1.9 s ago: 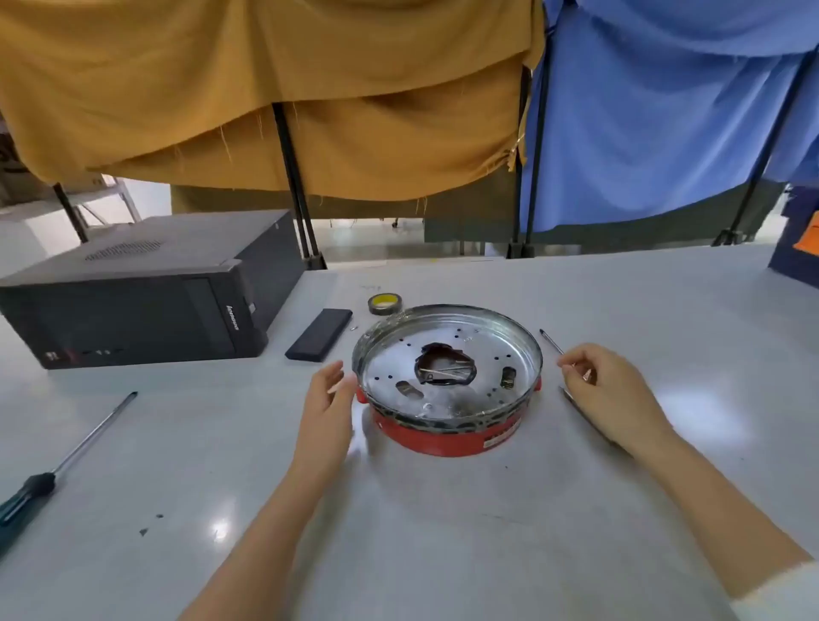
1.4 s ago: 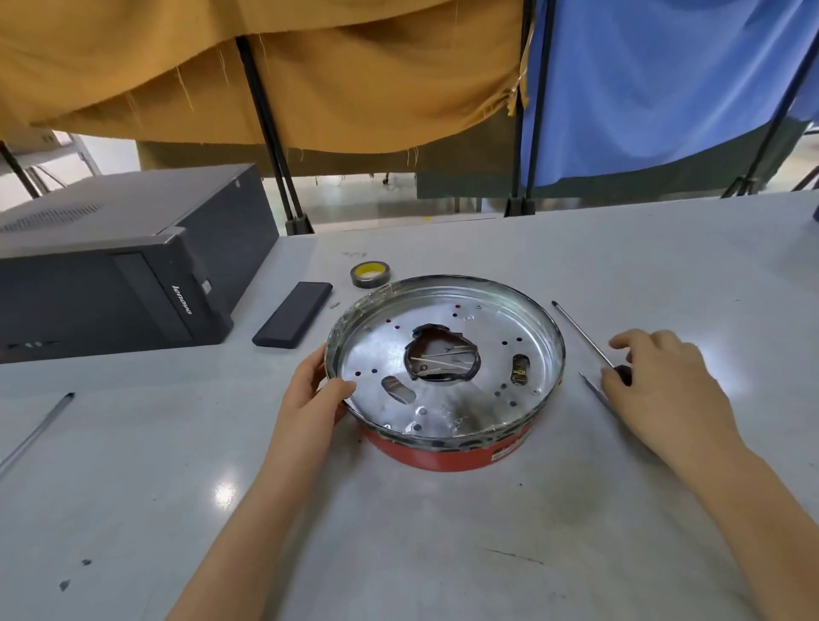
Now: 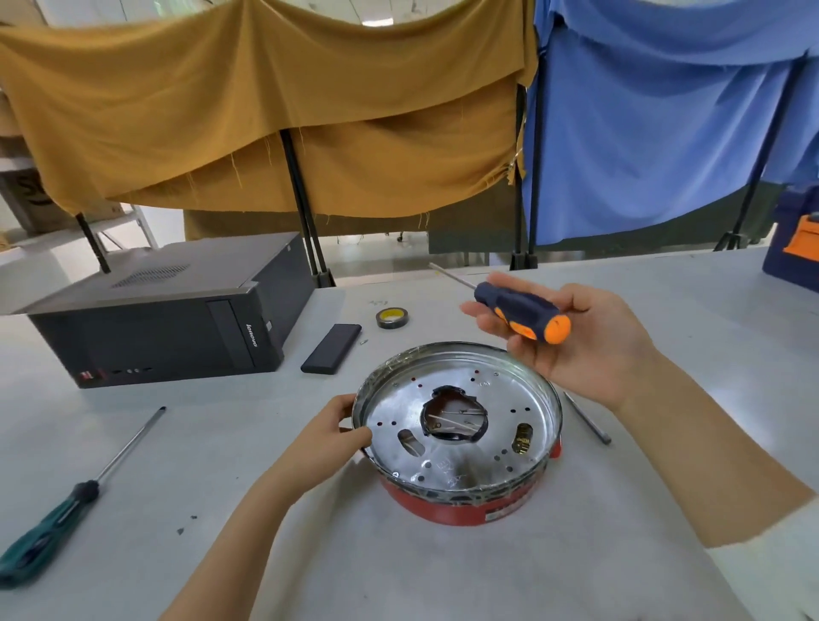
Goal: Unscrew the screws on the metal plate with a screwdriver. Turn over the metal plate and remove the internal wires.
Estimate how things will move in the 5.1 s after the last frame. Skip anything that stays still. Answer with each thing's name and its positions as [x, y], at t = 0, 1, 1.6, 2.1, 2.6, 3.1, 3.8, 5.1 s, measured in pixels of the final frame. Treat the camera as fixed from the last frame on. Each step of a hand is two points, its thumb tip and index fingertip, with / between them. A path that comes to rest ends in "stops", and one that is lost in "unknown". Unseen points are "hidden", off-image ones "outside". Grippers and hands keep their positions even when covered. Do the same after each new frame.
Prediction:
round metal plate with red base: [457, 429] [462, 431] [462, 431] [462, 431] [462, 431] [464, 427] [421, 379] [462, 466]
black and orange screwdriver: [505, 303] [414, 268] [405, 274] [405, 275] [405, 274] [509, 281] [605, 405] [588, 395]
left hand: [371, 432]/[369, 398] [377, 405]/[391, 375] [380, 403]/[394, 374] [377, 406]/[394, 373] [379, 405]/[391, 374] [370, 414]/[394, 399] [345, 311]/[382, 268] [403, 383]/[411, 367]
right hand: [538, 307]/[485, 284] [395, 257]/[423, 281] [390, 262]/[414, 289] [390, 263]/[414, 291] [390, 264]/[412, 292] [478, 287]/[485, 277] [631, 429]/[585, 412] [518, 403]/[499, 406]

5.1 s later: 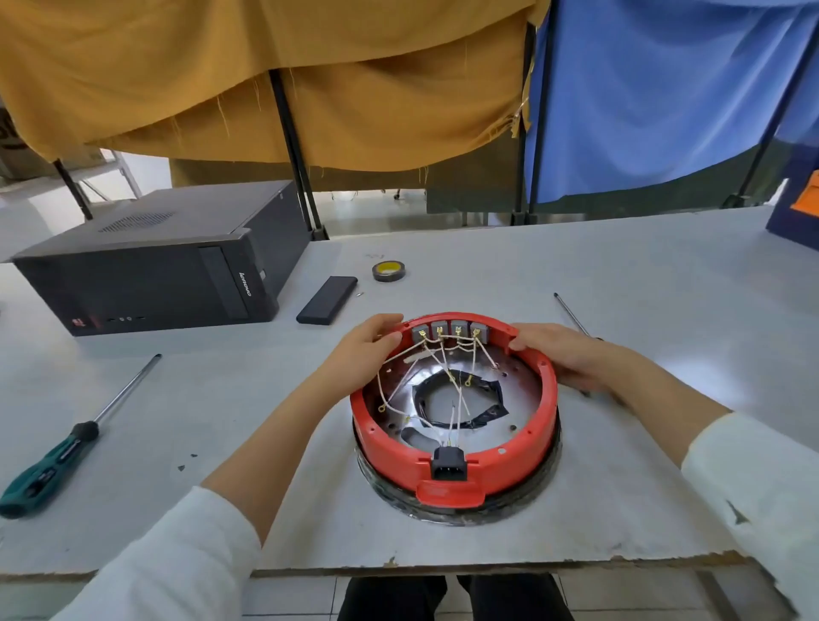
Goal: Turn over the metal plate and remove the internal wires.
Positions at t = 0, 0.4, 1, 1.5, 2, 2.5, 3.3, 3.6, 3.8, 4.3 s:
round metal plate with red base: [456, 412] [469, 417] [484, 422] [487, 428] stops
left hand: [399, 331]/[407, 315] [406, 325]/[413, 321] [423, 314]/[445, 320] [411, 327]/[435, 321] stops
right hand: [513, 352]/[494, 356] [503, 336]/[476, 342] [457, 308]/[442, 307] [424, 342]/[438, 352] [429, 345]/[435, 355] [430, 344]/[436, 354] [428, 343]/[436, 353] [430, 345]/[442, 356] [428, 341]/[441, 352] [422, 339]/[432, 353]

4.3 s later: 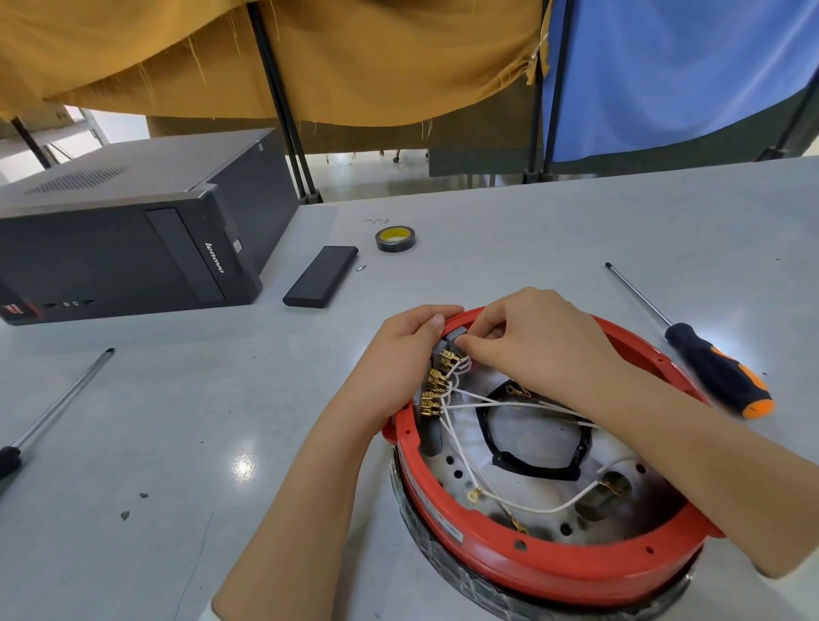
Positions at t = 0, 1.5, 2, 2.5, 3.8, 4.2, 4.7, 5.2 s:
round metal plate with red base: [548, 458] [551, 459] [516, 453] [499, 465] [519, 456] stops
slim silver precision screwdriver: [656, 377] [656, 377] [656, 377] [605, 304] [469, 283] [456, 276] [460, 278] [451, 277]
left hand: [437, 316]/[467, 308] [435, 316]/[465, 309] [463, 320]/[469, 303] [458, 322]/[476, 305] [447, 309]/[478, 307] stops
right hand: [452, 333]/[465, 352] [459, 334]/[468, 355] [609, 287]/[618, 307] [605, 322]/[630, 346] [447, 270]/[453, 276] [435, 254]/[443, 270] [442, 265]/[445, 278] [433, 255]/[440, 274]

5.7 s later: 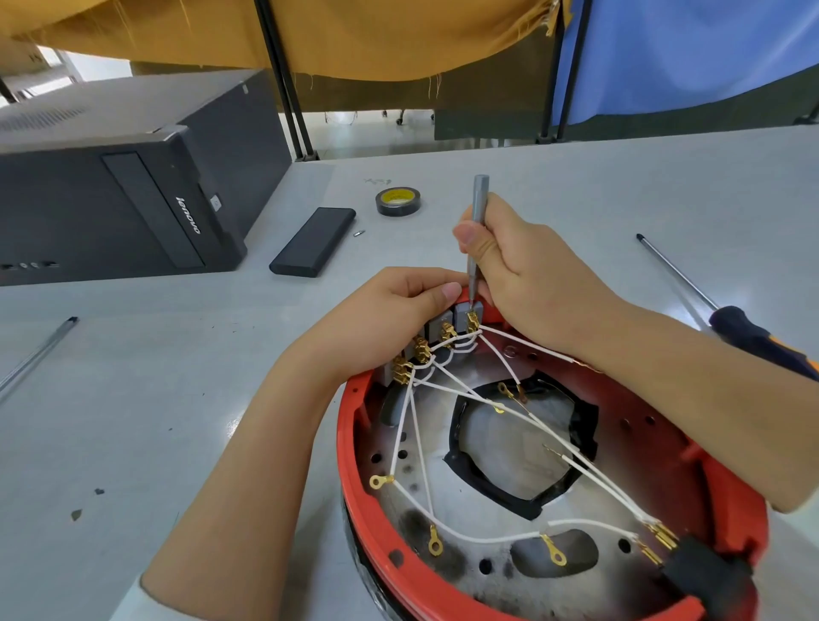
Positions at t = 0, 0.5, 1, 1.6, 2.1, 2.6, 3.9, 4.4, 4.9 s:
slim silver precision screwdriver: [476, 242] [469, 244] [479, 240] [485, 241] [483, 238] [466, 243] [481, 242] [482, 242] [500, 225]
left hand: [458, 283]/[493, 283] [456, 285]/[487, 281] [455, 285]/[482, 279] [455, 284]/[486, 279] [456, 283]/[487, 279] [457, 283]/[491, 285] [457, 285]/[489, 279] [455, 283]/[488, 278] [450, 286]/[474, 294]
right hand: [455, 219]/[457, 239] [448, 212]/[453, 247] [461, 215]/[463, 241] [471, 207]/[467, 239] [465, 205]/[464, 242] [445, 215]/[448, 245] [461, 211]/[467, 251] [465, 201]/[468, 242] [477, 191]/[480, 222]

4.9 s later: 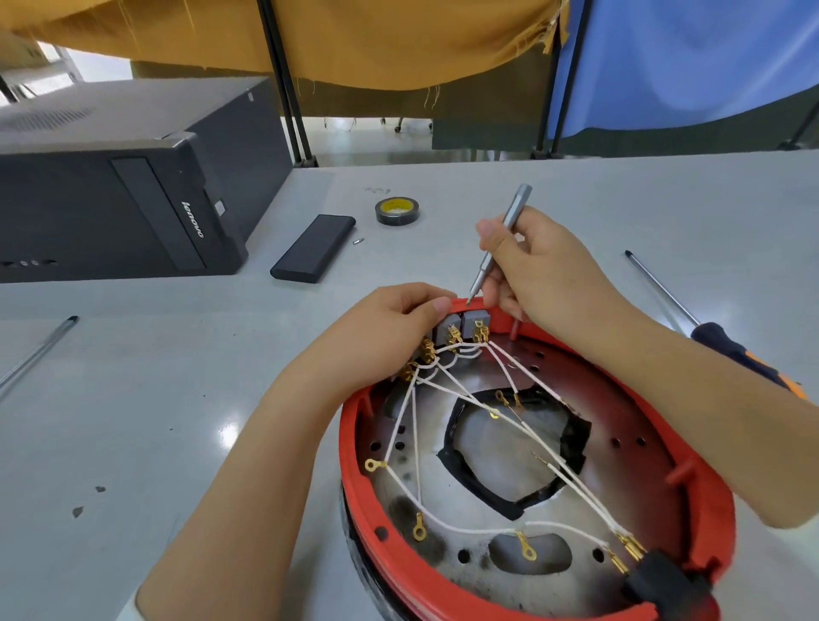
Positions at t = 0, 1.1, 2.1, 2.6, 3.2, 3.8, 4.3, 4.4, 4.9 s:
round metal plate with red base: [531, 464] [541, 477] [542, 476] [542, 476] [549, 469] stops
slim silver precision screwdriver: [498, 243] [478, 266] [480, 264] [475, 271] [497, 248] [484, 262] [479, 263] stops
left hand: [449, 298]/[472, 306] [461, 295]/[491, 309] [458, 295]/[490, 305] [458, 296]/[489, 303] [456, 305]/[490, 308] [457, 302]/[493, 301] stops
right hand: [477, 210]/[479, 239] [457, 235]/[461, 270] [462, 230]/[464, 269] [458, 232]/[463, 275] [473, 218]/[477, 251] [463, 241]/[466, 270] [460, 225]/[462, 267] [462, 228]/[464, 267] [457, 231]/[463, 276]

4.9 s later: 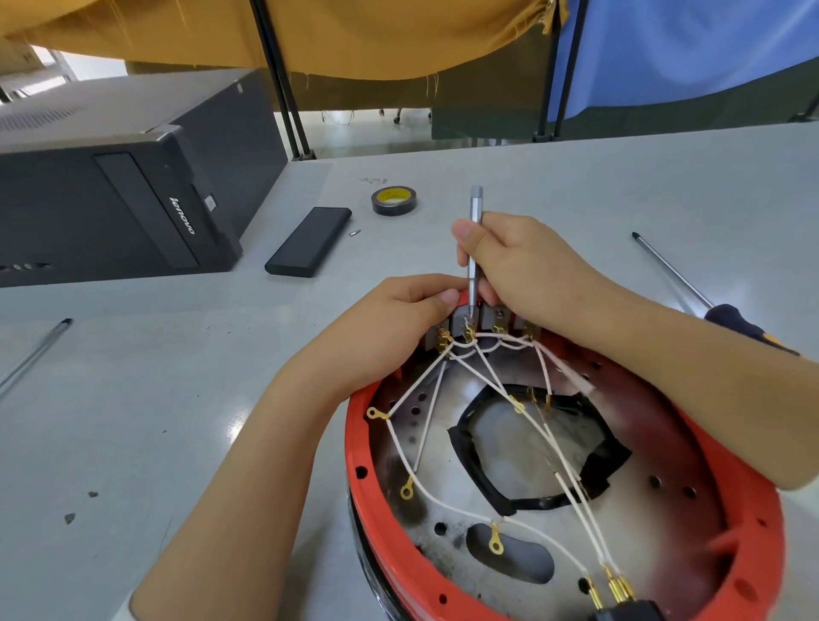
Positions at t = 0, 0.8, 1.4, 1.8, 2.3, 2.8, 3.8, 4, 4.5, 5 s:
slim silver precision screwdriver: [473, 253] [505, 233] [478, 256] [472, 253] [467, 254] [481, 250] stops
left hand: [458, 290]/[497, 288] [458, 290]/[495, 301] [459, 292]/[495, 303] [462, 292]/[500, 305] [459, 293]/[495, 305] [462, 293]/[501, 300] [461, 293]/[499, 300] stops
right hand: [451, 215]/[458, 263] [478, 197]/[481, 237] [455, 239]/[457, 263] [446, 221]/[454, 262] [442, 220]/[451, 262] [459, 221]/[466, 262] [449, 215]/[459, 264] stops

